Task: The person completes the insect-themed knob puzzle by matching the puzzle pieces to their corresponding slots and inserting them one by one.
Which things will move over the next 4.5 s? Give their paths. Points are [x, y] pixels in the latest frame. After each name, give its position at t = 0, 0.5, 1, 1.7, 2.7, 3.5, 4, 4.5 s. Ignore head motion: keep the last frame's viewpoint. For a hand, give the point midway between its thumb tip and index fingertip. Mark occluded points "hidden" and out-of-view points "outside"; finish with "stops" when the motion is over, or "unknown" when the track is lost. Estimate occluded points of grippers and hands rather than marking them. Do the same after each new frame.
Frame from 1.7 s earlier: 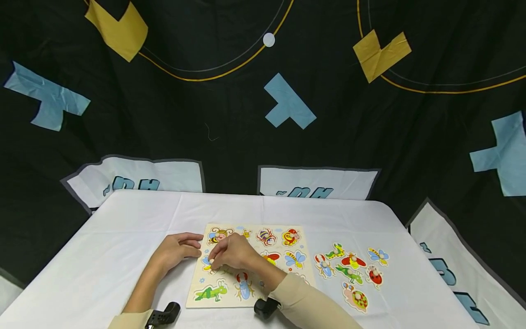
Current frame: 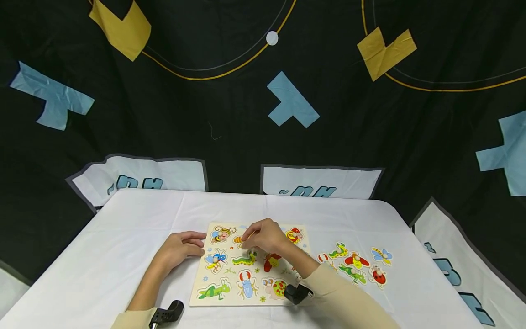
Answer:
right hand: [237, 243] [257, 237] [280, 234] [302, 236] [324, 240] [328, 249] stops

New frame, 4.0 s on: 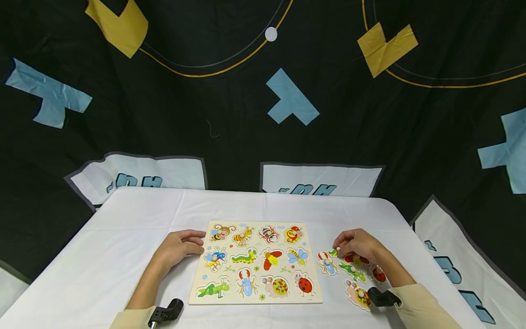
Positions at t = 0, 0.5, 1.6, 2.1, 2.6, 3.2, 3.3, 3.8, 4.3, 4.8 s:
green caterpillar puzzle piece: [339, 250] [338, 250] [338, 251] [335, 248] [328, 245] [319, 244] [316, 244] [305, 245] [295, 245] [285, 245]
right hand: [328, 250] [328, 250] [328, 250] [327, 246] [321, 244] [312, 241] [310, 241] [300, 242] [288, 243] [280, 243]

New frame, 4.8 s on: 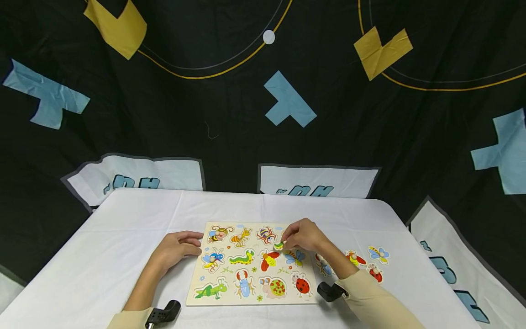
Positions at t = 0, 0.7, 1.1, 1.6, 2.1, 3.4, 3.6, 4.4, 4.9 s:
green caterpillar puzzle piece: [283, 246] [267, 247] [259, 249] [250, 251] [246, 253] [238, 258] stops
right hand: [277, 244] [262, 246] [255, 248] [245, 248] [242, 251] [233, 258] stops

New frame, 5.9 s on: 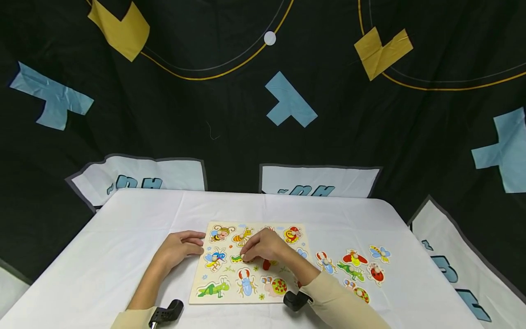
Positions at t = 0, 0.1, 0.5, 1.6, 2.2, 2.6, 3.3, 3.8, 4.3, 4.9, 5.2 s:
right hand: [237, 256] [237, 255] [240, 250] [283, 236] [301, 237] [311, 236] [322, 236] [329, 238] [336, 241] [344, 249] [345, 253]

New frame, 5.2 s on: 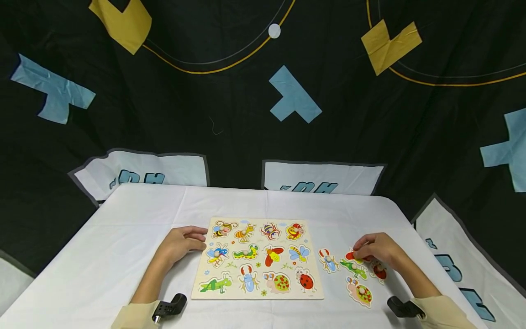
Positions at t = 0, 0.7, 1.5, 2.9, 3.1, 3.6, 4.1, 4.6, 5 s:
red-winged firefly puzzle piece: [357, 256] [357, 256] [357, 256] [347, 248] [342, 247] [330, 245] [319, 244] [305, 245] [295, 246]
right hand: [347, 251] [349, 253] [350, 253] [338, 244] [335, 243] [324, 241] [312, 240] [298, 240] [288, 241]

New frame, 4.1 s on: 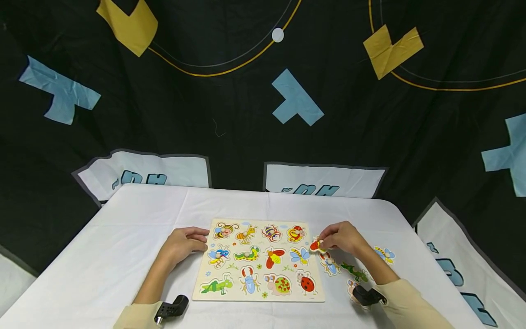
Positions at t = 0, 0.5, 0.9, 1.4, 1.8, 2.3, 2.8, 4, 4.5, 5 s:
red-winged firefly puzzle piece: [321, 246] [306, 247] [296, 248] [286, 251] [280, 254] [275, 257] stops
right hand: [313, 242] [300, 242] [289, 243] [279, 246] [274, 250] [268, 251] stops

